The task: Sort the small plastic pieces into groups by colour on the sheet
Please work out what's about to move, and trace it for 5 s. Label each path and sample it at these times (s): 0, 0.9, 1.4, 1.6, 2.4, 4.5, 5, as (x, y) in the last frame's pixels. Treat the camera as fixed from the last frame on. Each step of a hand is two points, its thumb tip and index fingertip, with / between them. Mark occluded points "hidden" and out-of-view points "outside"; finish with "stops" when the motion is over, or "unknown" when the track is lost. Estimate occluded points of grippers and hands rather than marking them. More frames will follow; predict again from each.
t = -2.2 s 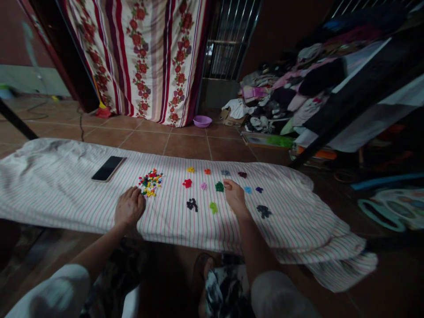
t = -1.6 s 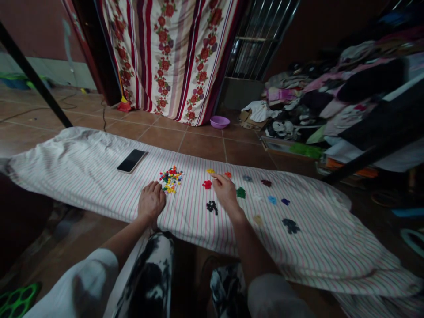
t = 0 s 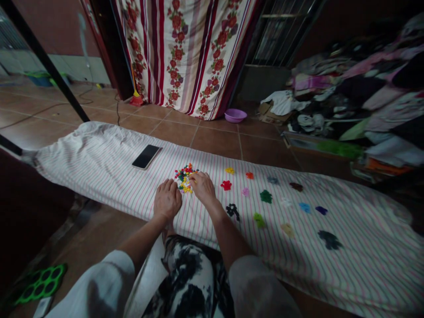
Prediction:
small green plastic piece: (189, 178) (208, 179) (246, 182) (257, 191) (271, 195) hidden hidden
right hand: (192, 180)/(189, 180) (212, 183)/(206, 180) (249, 187)/(242, 183) (262, 194)/(253, 191) (277, 200)/(269, 195) (275, 187)/(267, 178) (210, 177)/(201, 173)

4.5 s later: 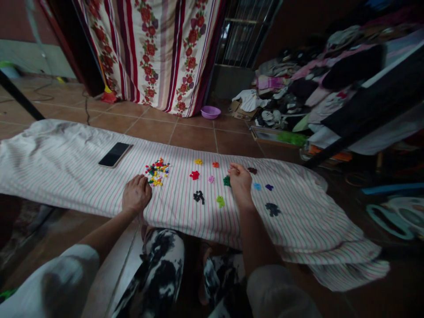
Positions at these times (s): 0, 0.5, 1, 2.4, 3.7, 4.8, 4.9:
small green plastic piece: hidden hidden hidden (183, 166) (230, 178) hidden hidden
right hand: (233, 172)/(228, 164) (178, 168)/(171, 165) (164, 171)/(161, 170) (186, 169)/(182, 168) (234, 180)/(229, 178) (199, 169)/(194, 167) (186, 170)/(181, 168)

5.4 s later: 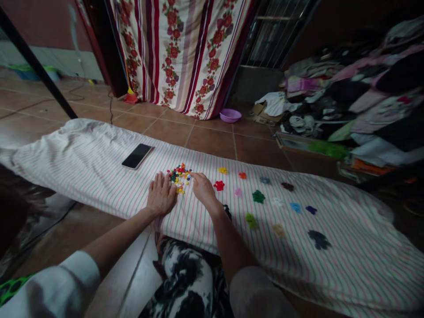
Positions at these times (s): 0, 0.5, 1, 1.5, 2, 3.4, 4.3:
small dark grey plastic piece: hidden hidden hidden hidden hidden (192, 173) (234, 175)
left hand: (174, 190)/(171, 179) (178, 175)/(180, 174) (182, 186)/(184, 177) (171, 192)/(176, 180) (171, 190)/(175, 181) (171, 193)/(175, 179) (169, 194)/(173, 182)
right hand: (196, 181)/(188, 174) (196, 181)/(189, 174) (195, 181)/(188, 176) (195, 180)/(188, 173) (194, 175)/(189, 173) (194, 176)/(189, 172) (234, 177)/(235, 175)

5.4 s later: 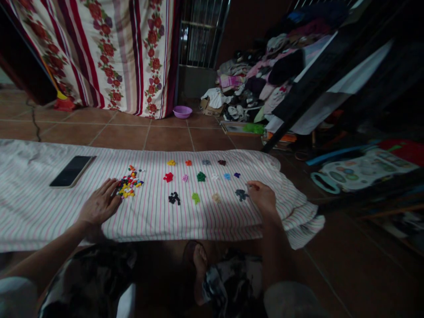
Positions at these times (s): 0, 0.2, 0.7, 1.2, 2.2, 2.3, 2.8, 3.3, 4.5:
right hand: (253, 188)/(246, 184) (249, 189)/(242, 185) (247, 190)/(241, 192) unknown

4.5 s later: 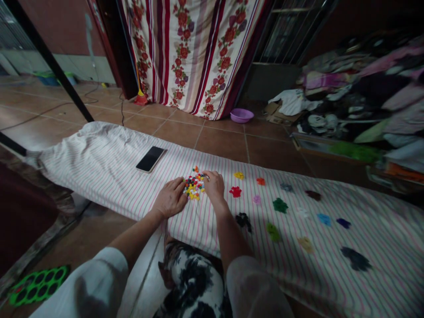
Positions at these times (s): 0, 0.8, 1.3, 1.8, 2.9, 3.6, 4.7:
small dark grey plastic piece: (203, 176) (207, 170) (229, 173) (320, 205) (354, 249) hidden hidden
right hand: (207, 177)/(202, 173) (209, 174)/(205, 170) (231, 177)/(227, 172) (325, 211)/(312, 202) (366, 261)/(349, 249) (269, 192)/(260, 186) (202, 175)/(197, 175)

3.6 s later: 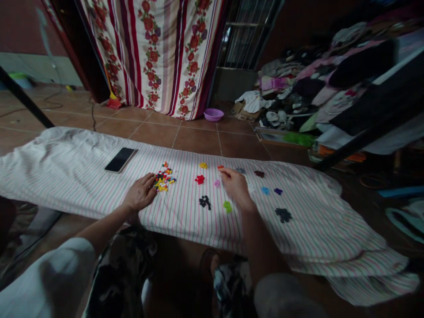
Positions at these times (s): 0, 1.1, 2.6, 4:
small dark grey plastic piece: hidden hidden (178, 164) (285, 200)
left hand: (154, 189)/(158, 179) (155, 187)/(157, 178) (154, 188)/(158, 179) (152, 191)/(156, 189)
right hand: (223, 175)/(218, 171) (171, 169)/(168, 169) (180, 167)/(176, 164) (289, 201)/(281, 198)

